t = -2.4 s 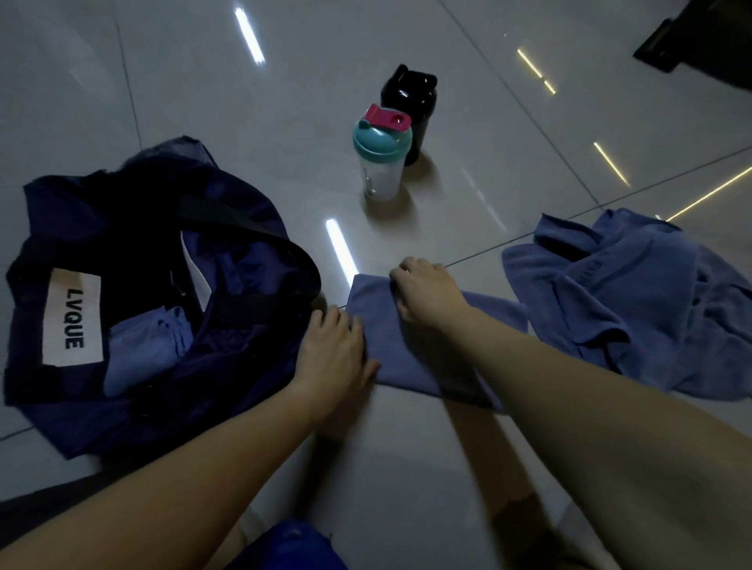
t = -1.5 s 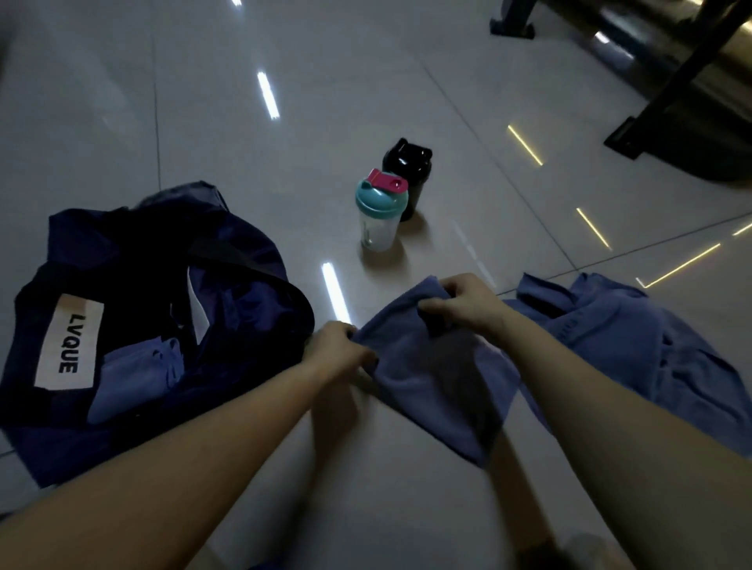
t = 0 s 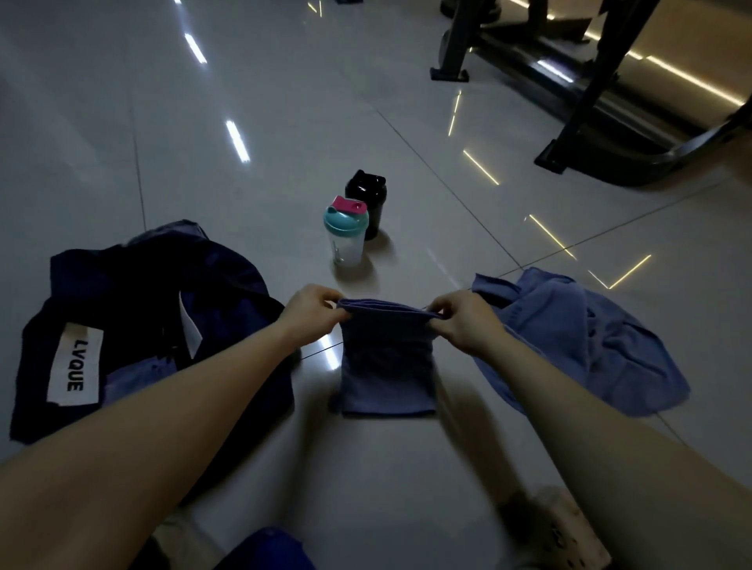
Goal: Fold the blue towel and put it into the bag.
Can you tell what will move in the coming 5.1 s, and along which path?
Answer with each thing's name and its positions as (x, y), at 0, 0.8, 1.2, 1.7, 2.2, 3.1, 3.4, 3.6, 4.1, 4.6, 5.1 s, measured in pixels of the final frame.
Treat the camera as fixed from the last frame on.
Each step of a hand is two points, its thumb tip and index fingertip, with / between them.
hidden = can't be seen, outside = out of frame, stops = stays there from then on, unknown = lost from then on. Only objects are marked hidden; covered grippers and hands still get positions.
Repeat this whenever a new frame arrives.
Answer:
blue towel: (388, 356) (388, 376) (388, 374) (390, 380) (390, 377) (381, 390) (382, 387) (381, 388) (386, 384) (387, 382) (385, 390)
left hand: (348, 314)/(352, 314) (347, 404)/(341, 398) (349, 400)/(345, 400) (360, 357)/(346, 359) (370, 354)/(372, 343) (348, 425)/(340, 419) (350, 401)/(343, 396) (349, 383)/(340, 385) (347, 352)/(340, 360) (391, 397)/(382, 353) (371, 380)/(344, 355)
right hand: (427, 320)/(425, 319) (428, 399)/(435, 397) (436, 396)/(437, 389) (416, 357)/(416, 354) (410, 361)/(416, 351) (431, 435)/(422, 433) (414, 400)/(415, 393) (413, 389)/(420, 384) (414, 371)/(428, 380) (405, 367)/(415, 355) (393, 390)/(414, 380)

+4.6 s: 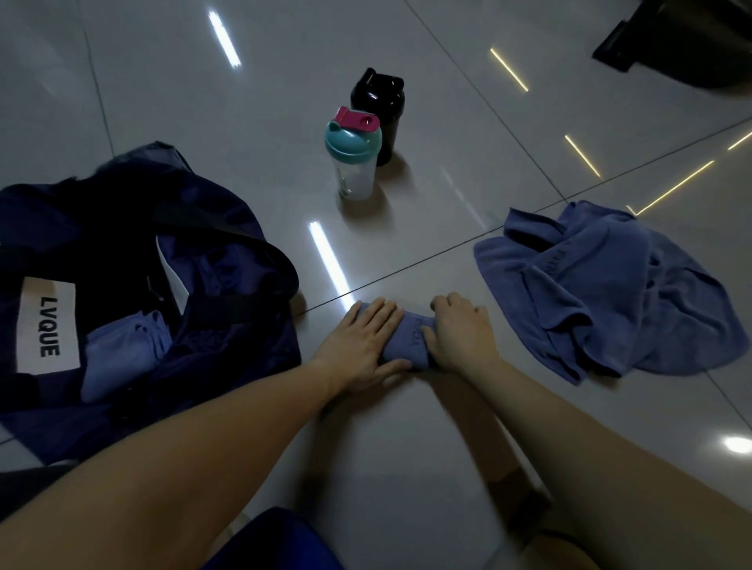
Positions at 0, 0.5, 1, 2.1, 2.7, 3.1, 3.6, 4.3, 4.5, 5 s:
blue towel: (403, 338) (400, 345) (405, 333) (105, 220) (73, 266) (40, 310) (56, 326) (83, 307) (94, 309) (69, 312)
navy duffel bag: (141, 300) (141, 300) (141, 300) (141, 300) (164, 325) (143, 323) (141, 320) (139, 317) (137, 317) (143, 318)
left hand: (407, 357)/(397, 305) (385, 336)/(354, 307) (393, 322)/(386, 310) outside/(12, 151) (74, 312)/(66, 290) outside outside outside outside outside
right hand: (423, 322)/(435, 308) (409, 346)/(433, 334) (418, 342)/(443, 336) (2, 219)/(77, 196) (100, 264)/(96, 258) (64, 308)/(63, 299) (59, 313)/(51, 308) (24, 361)/(43, 323) (40, 358)/(60, 331) (25, 354)/(42, 347)

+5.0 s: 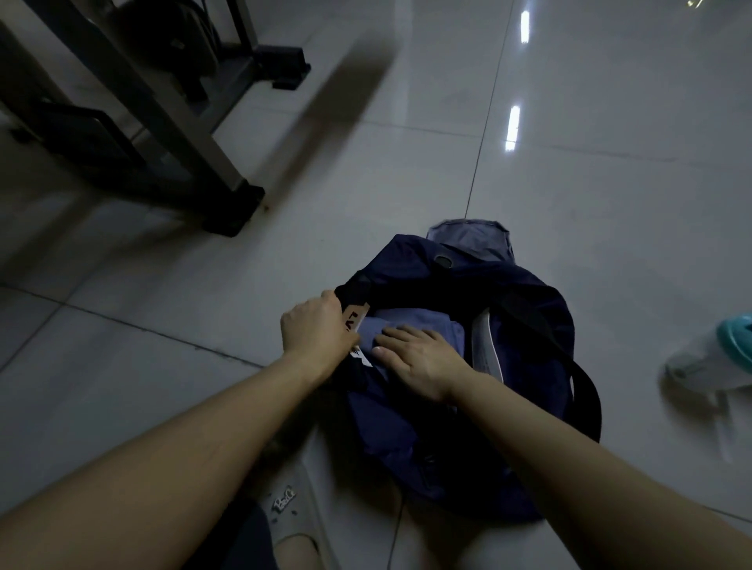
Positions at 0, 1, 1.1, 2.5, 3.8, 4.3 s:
blue towel: (409, 330) (420, 338) (417, 338) (427, 342) hidden hidden
navy duffel bag: (458, 376) (454, 369) (452, 370) (455, 375) (576, 303) (576, 303)
left hand: (356, 326)/(330, 310) (372, 337)/(346, 345) (375, 329)/(347, 338) (391, 327)/(381, 332) outside/(737, 289) outside
right hand: (380, 349)/(376, 342) (398, 361)/(412, 359) (397, 355)/(409, 353) (463, 358)/(471, 370) outside outside

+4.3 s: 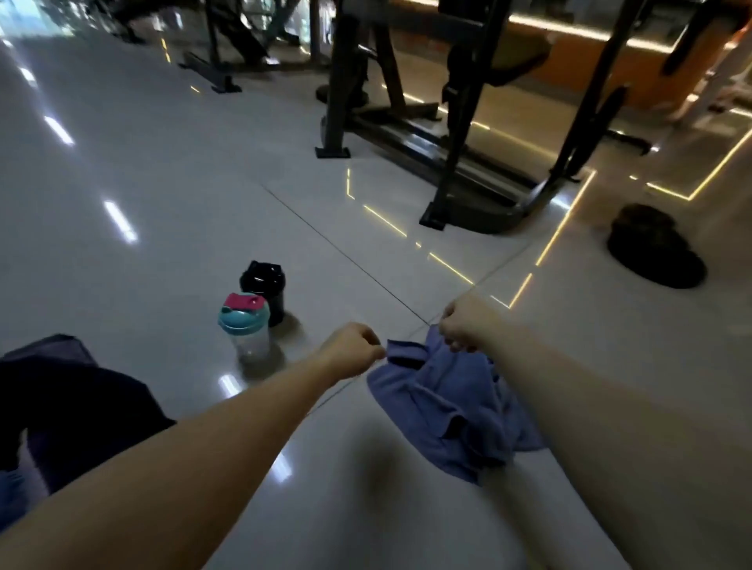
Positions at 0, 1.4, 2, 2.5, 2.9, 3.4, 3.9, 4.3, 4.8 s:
blue towel: (452, 400) hidden hidden hidden hidden hidden (332, 432) (322, 463) (322, 480)
left hand: (382, 351)/(379, 352) outside unknown
right hand: (451, 330)/(448, 336) outside unknown

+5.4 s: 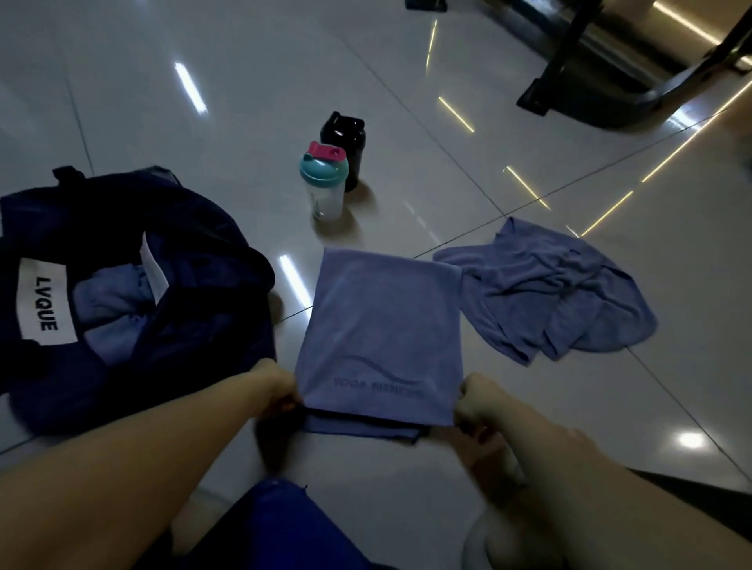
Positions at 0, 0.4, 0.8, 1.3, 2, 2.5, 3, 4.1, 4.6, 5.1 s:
blue towel: (380, 341) (383, 338) (384, 322) (356, 220) (435, 67) (423, 76) (462, 103) (458, 105) (508, 40) (591, 38)
left hand: (287, 398)/(284, 387) (313, 402)/(286, 390) (320, 327)/(322, 317) (355, 125)/(355, 111) outside outside outside outside (418, 83)/(418, 54) (456, 51)/(464, 44)
right hand: (463, 423)/(464, 414) (408, 396)/(405, 390) (378, 332)/(386, 334) (368, 150)/(358, 131) outside outside outside outside outside outside

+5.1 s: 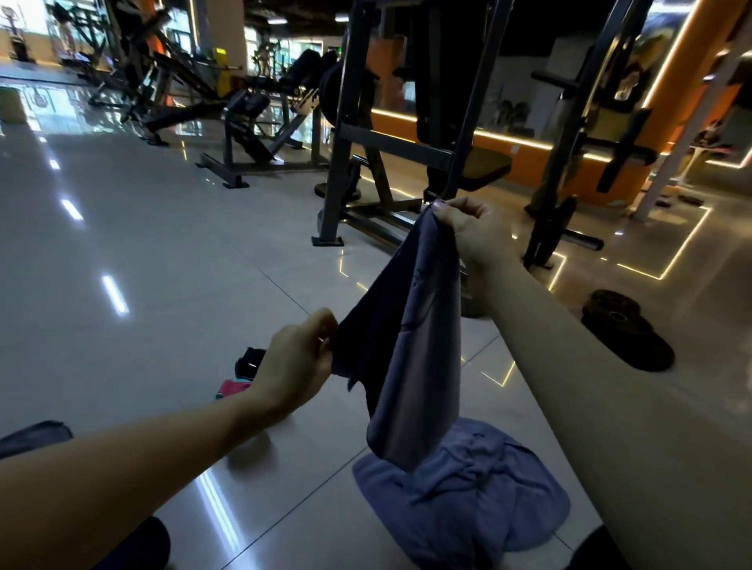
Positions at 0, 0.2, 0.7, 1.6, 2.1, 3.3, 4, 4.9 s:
blue towel: (405, 338) (414, 342) (436, 338) (473, 339) (390, 352) (335, 363) (332, 324) (322, 408)
left hand: (327, 339)/(330, 339) (360, 357)/(364, 338) (398, 351)/(386, 336) (385, 313)/(378, 315) (314, 311)/(293, 314) (238, 263)/(242, 258) (229, 256)/(227, 268) (213, 403)/(228, 396)
right hand: (432, 205)/(432, 211) (440, 207)/(440, 215) (477, 200)/(474, 209) (562, 235)/(559, 242) (495, 270)/(489, 280) (422, 290)/(416, 292) (429, 288)/(422, 287) (421, 398)/(416, 393)

